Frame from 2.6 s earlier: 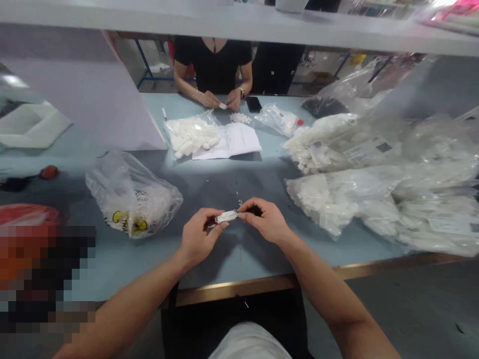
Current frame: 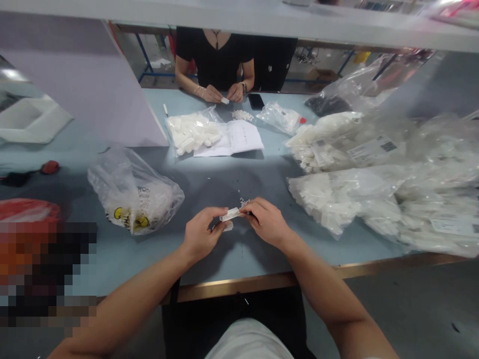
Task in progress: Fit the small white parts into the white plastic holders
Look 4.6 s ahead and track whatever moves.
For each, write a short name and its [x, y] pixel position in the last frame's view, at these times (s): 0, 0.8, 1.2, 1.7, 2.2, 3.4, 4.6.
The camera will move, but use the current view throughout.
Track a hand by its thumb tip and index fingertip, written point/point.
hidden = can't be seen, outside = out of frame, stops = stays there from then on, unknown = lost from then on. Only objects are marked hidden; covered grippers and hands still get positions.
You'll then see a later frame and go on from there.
right hand: [244, 213]/[240, 214] [241, 218]/[237, 211] [253, 203]/[251, 198] [254, 204]/[254, 205] [251, 206]/[247, 205] [239, 217]/[239, 216] [258, 197]/[256, 194]

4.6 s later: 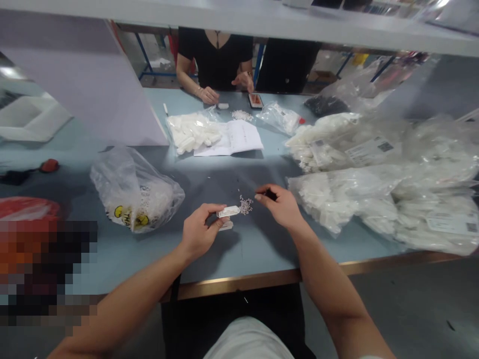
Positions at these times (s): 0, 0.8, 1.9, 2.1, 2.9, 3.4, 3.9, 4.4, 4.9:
left hand: [225, 217]/[222, 209] [226, 215]/[222, 208] [226, 219]/[226, 212] [226, 221]/[229, 217] [226, 216]/[222, 208] [226, 216]/[222, 208] [227, 216]/[223, 208] stops
right hand: [257, 196]/[255, 193] [253, 203]/[253, 203] [243, 215]/[236, 216] [240, 217]/[237, 214] [256, 199]/[252, 199] [255, 199]/[254, 198] [255, 199]/[252, 200] [247, 210]/[241, 210] [243, 212]/[239, 214]

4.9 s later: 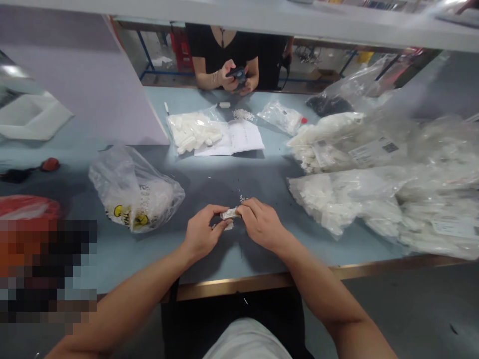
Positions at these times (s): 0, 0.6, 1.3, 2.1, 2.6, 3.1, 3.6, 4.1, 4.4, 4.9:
right hand: [243, 213]/[239, 215] [243, 214]/[236, 214] [244, 215]/[239, 215] [239, 219]/[234, 215] [258, 198]/[257, 197] [254, 208]/[253, 208] [259, 204]/[255, 202] [239, 215]/[234, 214] [240, 216]/[234, 216] [238, 223]/[239, 220]

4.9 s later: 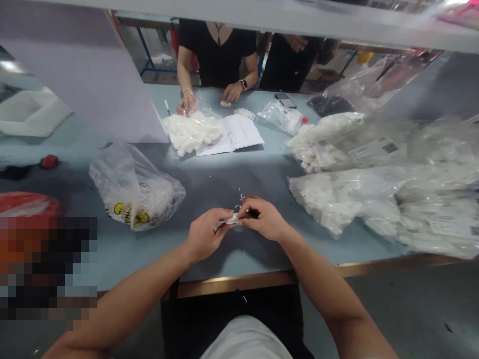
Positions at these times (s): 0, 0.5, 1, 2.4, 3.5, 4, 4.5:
white plastic holder: [231, 219] [227, 208] [226, 208] [230, 213] [237, 228] [231, 212] [231, 212]
left hand: [229, 222]/[232, 217] [224, 213]/[221, 206] [224, 212]/[220, 205] [228, 218]/[227, 210] [230, 228]/[238, 226] [227, 216]/[225, 209] [228, 216]/[225, 209]
right hand: [238, 221]/[240, 218] [254, 203]/[253, 204] [253, 206]/[253, 206] [240, 214]/[234, 215] [237, 233]/[242, 222] [257, 200]/[254, 200] [258, 199]/[254, 197]

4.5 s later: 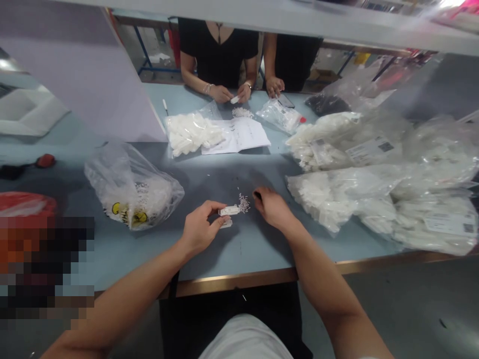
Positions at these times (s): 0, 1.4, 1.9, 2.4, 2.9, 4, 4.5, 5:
white plastic holder: [230, 210] [231, 221] [229, 218] [230, 211] [229, 212] [228, 216] stops
left hand: [226, 215]/[224, 208] [226, 223]/[233, 220] [229, 220]/[229, 215] [226, 217]/[224, 210] [226, 217]/[223, 209] [228, 219]/[228, 214] stops
right hand: [256, 198]/[252, 196] [234, 221]/[237, 218] [232, 218]/[235, 213] [255, 193]/[254, 193] [250, 202]/[249, 201] [232, 215]/[229, 215] [235, 217]/[229, 219] [236, 217]/[230, 219]

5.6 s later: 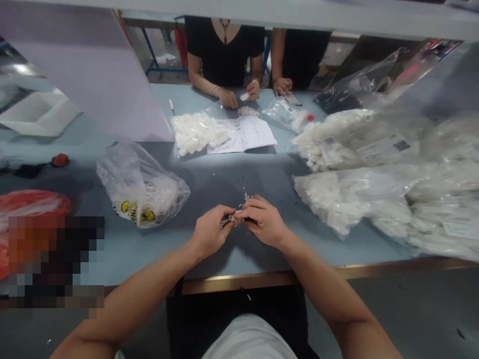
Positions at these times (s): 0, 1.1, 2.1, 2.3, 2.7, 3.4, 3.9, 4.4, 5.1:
white plastic holder: [235, 215] [239, 213] [232, 208] [233, 208] [232, 207] [233, 208] [234, 209] [236, 211] [230, 204]
left hand: [232, 221]/[233, 214] [233, 219]/[233, 211] [231, 213]/[224, 205] [231, 213]/[225, 205] [231, 214]/[226, 207] [232, 216]/[226, 208] [230, 217]/[227, 209] [231, 218]/[228, 211] [228, 211]/[221, 203]
right hand: [244, 217]/[235, 221] [248, 204]/[246, 195] [259, 204]/[258, 203] [250, 206]/[247, 205] [246, 206]/[242, 206] [250, 209]/[240, 210] [243, 209]/[245, 208] [242, 212]/[237, 207] [253, 210]/[253, 210]

